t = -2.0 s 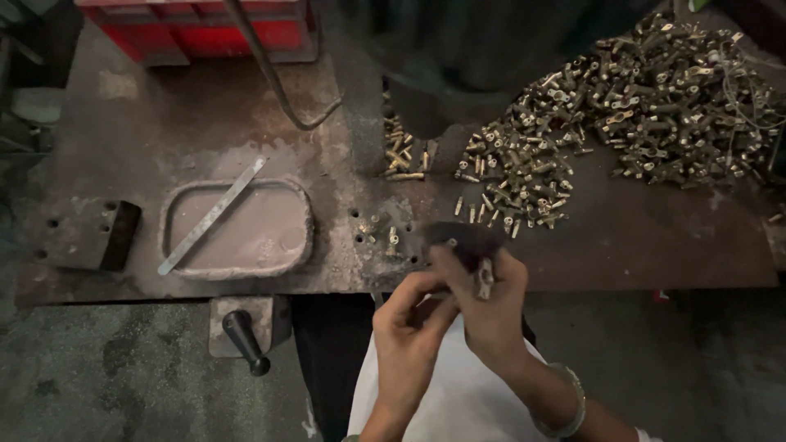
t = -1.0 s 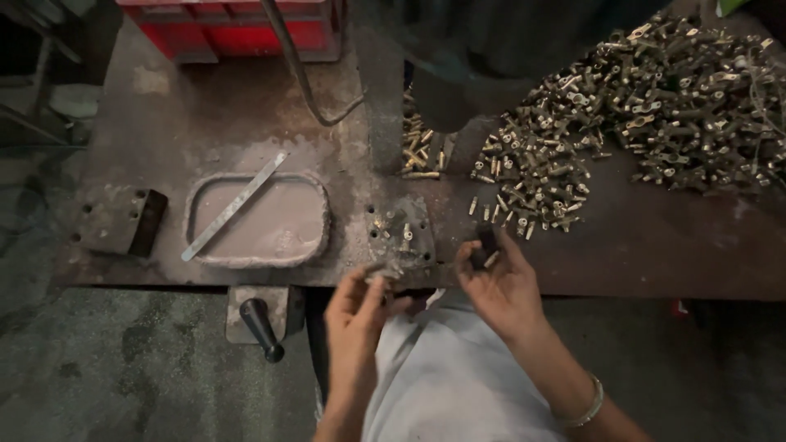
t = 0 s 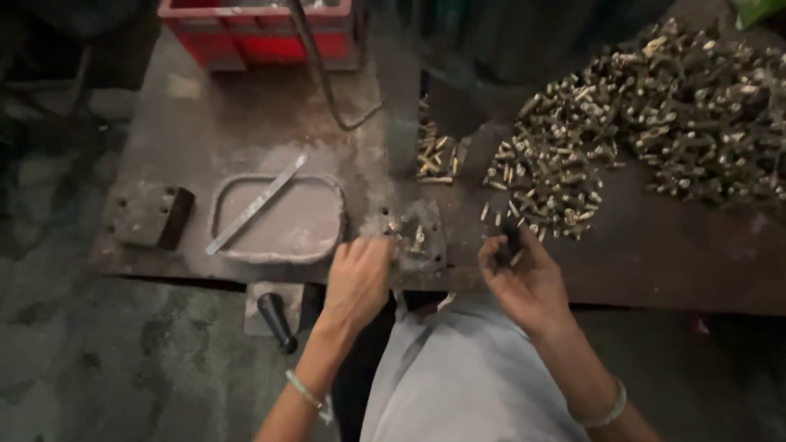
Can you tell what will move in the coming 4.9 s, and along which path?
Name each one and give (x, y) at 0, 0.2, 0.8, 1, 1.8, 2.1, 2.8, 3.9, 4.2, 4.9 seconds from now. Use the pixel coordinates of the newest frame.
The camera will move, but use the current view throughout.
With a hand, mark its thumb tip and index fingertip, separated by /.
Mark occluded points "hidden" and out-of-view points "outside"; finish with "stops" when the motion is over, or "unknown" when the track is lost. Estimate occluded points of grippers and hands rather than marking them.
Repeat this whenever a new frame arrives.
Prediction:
dark rectangular holder block: (508, 242) (513, 242) (474, 248) (435, 237) (440, 250) (458, 248) (448, 254) (464, 194) (448, 192) (453, 192)
brass valve fitting: hidden hidden (490, 267) (455, 249) (450, 252) (449, 253) (442, 255) (439, 200) (438, 184) (432, 182)
left hand: (380, 261)/(380, 249) (374, 261)/(371, 255) (412, 253)/(391, 236) (448, 256)/(436, 238) (446, 284)/(440, 258) (334, 252)/(334, 232) (308, 239)/(307, 230) (431, 209)/(415, 172) (430, 212)/(409, 175) (394, 257)/(395, 224)
right hand: (528, 234)/(515, 235) (527, 232)/(513, 234) (495, 239)/(464, 236) (467, 236)/(445, 235) (469, 253)/(439, 254) (455, 263)/(438, 240) (442, 270)/(429, 259) (458, 195)/(457, 183) (445, 203)/(440, 181) (435, 202)/(433, 200)

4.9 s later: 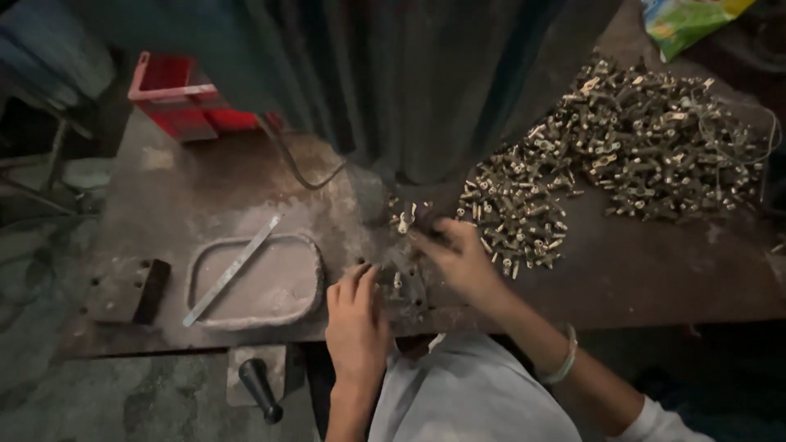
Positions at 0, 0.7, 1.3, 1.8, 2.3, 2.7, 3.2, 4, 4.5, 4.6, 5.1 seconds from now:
dark rectangular holder block: (427, 227) (427, 221) (433, 216) (429, 221) (428, 223) (427, 224) (438, 237) (453, 244) (465, 269) (464, 270) (440, 323)
brass valve fitting: (407, 220) (407, 214) (411, 216) (409, 217) (408, 216) (408, 220) (419, 245) (434, 270) (441, 304) (440, 305) (428, 331)
left hand: (378, 297)/(374, 265) (391, 292)/(379, 259) (387, 303)/(387, 265) (387, 292)/(377, 271) (390, 310)/(378, 290) (375, 268)/(352, 236) (369, 285)/(373, 256) (397, 296)/(384, 280) (405, 331)/(393, 314) (406, 329)/(395, 318) (415, 344)/(416, 320)
right hand: (412, 239)/(410, 236) (416, 231)/(418, 231) (419, 231)/(414, 229) (416, 233)/(413, 230) (414, 232)/(408, 224) (417, 236)/(411, 231) (432, 256)/(442, 249) (448, 265)/(443, 254) (462, 296)/(453, 282) (458, 298)/(451, 285) (433, 328)/(428, 342)

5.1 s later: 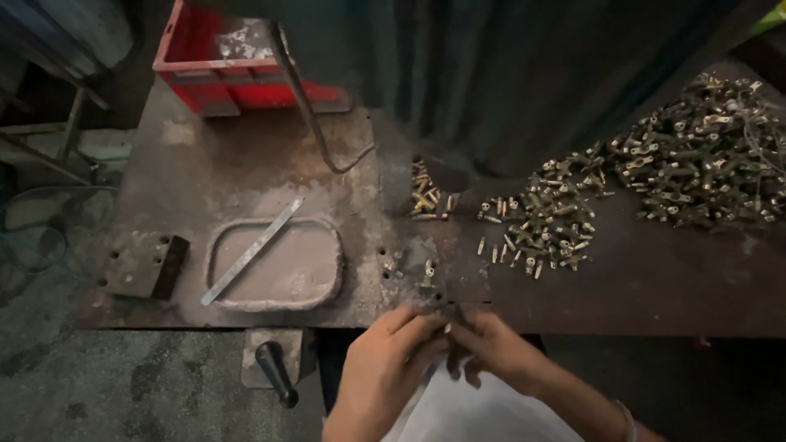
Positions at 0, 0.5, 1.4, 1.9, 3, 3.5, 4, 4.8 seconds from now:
dark rectangular holder block: (457, 322) (474, 319) (454, 237) (455, 222) (452, 199) (449, 214) (450, 211) (449, 207)
brass valve fitting: (447, 329) (295, 215) hidden hidden hidden hidden hidden hidden
brass valve fitting: hidden hidden (436, 227) (435, 214) (433, 204) (428, 205) stops
left hand: (438, 341)/(440, 316) (292, 224)/(302, 200) (446, 256)/(431, 230) (439, 265)/(442, 243) (486, 252)/(489, 235) (466, 331)/(467, 315) (431, 285)/(428, 263) (442, 311)/(455, 286)
right hand: (450, 326)/(443, 341) (475, 321)/(470, 337) (446, 252)/(438, 235) (442, 232)/(439, 234) (449, 222)/(439, 212) (438, 224)/(433, 225) (441, 229)/(431, 223) (446, 228)/(435, 216)

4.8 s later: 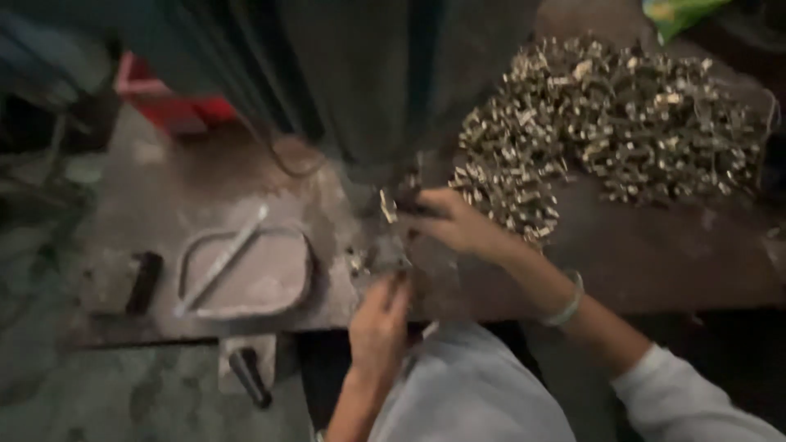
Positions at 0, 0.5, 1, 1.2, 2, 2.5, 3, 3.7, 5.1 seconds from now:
dark rectangular holder block: (408, 203) (408, 197) (414, 210) (419, 207) (412, 211) (419, 210) (417, 211) (416, 212) (427, 231)
brass valve fitting: (388, 206) (393, 203) (391, 206) (396, 203) (383, 206) (391, 207) (392, 206) (394, 207) (401, 230)
left hand: (409, 306)/(420, 280) (433, 245)/(433, 238) (423, 312)/(433, 292) (301, 309)/(302, 282) (335, 299)/(332, 288) (379, 298)/(372, 285) (391, 282)/(396, 260) (381, 276)/(372, 256) (371, 252)/(373, 224)
right hand: (406, 224)/(396, 212) (408, 219)/(400, 216) (406, 221)/(399, 213) (408, 221)/(398, 223) (405, 222)/(399, 224) (412, 222)/(411, 219) (408, 220)/(402, 214) (406, 223)/(399, 222) (419, 246)/(414, 242)

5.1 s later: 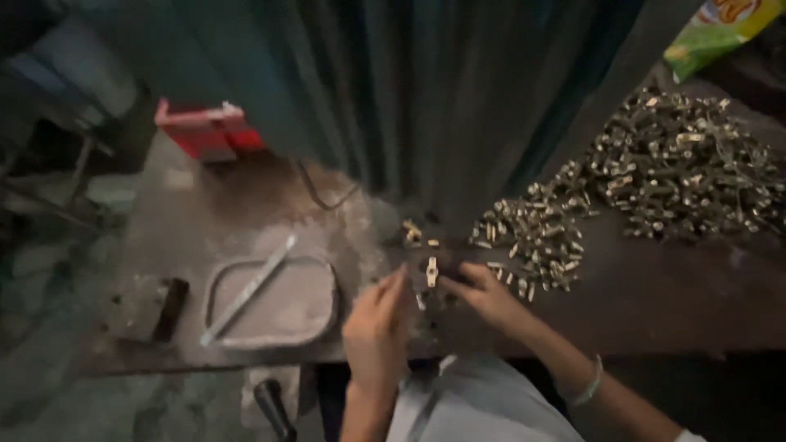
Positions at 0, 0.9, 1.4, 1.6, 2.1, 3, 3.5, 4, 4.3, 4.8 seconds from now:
dark rectangular holder block: (451, 270) (433, 288) (448, 257) (448, 256) (448, 252) (447, 254) (447, 255) (444, 248) (449, 248) (444, 242)
brass valve fitting: (432, 271) (223, 181) (223, 181) (223, 181) (223, 181) hidden hidden hidden hidden hidden
brass valve fitting: hidden (418, 294) (433, 247) (431, 247) stops
left hand: (402, 292)/(407, 265) (423, 307)/(413, 290) (430, 265)/(425, 237) (427, 264)/(422, 238) (313, 273)/(305, 260) (225, 182)/(218, 182) (286, 214)/(290, 204) (503, 310)/(496, 289) (542, 261)/(522, 254) (488, 298)/(475, 284)
right hand: (443, 285)/(438, 280) (433, 309)/(437, 299) (435, 267)/(428, 261) (434, 270)/(432, 275) (435, 261)/(425, 267) (451, 289)/(465, 260) (431, 262)/(423, 264) (432, 261)/(427, 255) stops

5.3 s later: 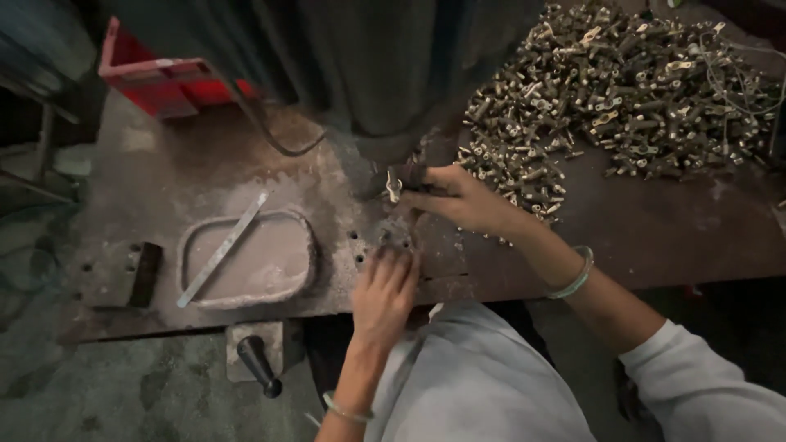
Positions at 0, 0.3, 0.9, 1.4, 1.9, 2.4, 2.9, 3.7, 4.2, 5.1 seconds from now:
left hand: (416, 286)/(414, 254) (393, 274)/(390, 253) (440, 292)/(435, 261) (292, 285)/(291, 263) (331, 291)/(327, 281) (384, 296)/(377, 286) (386, 278)/(382, 267) (380, 280)/(376, 267) (385, 287)/(377, 270) (382, 288)/(369, 266)
right hand: (407, 199)/(390, 190) (408, 201)/(394, 197) (409, 202)/(404, 205) (406, 207)/(401, 204) (403, 203)/(396, 199) (402, 205)/(398, 206) (403, 202)/(393, 198) (401, 211)/(399, 216) (400, 203)/(393, 201) (400, 206)/(392, 202)

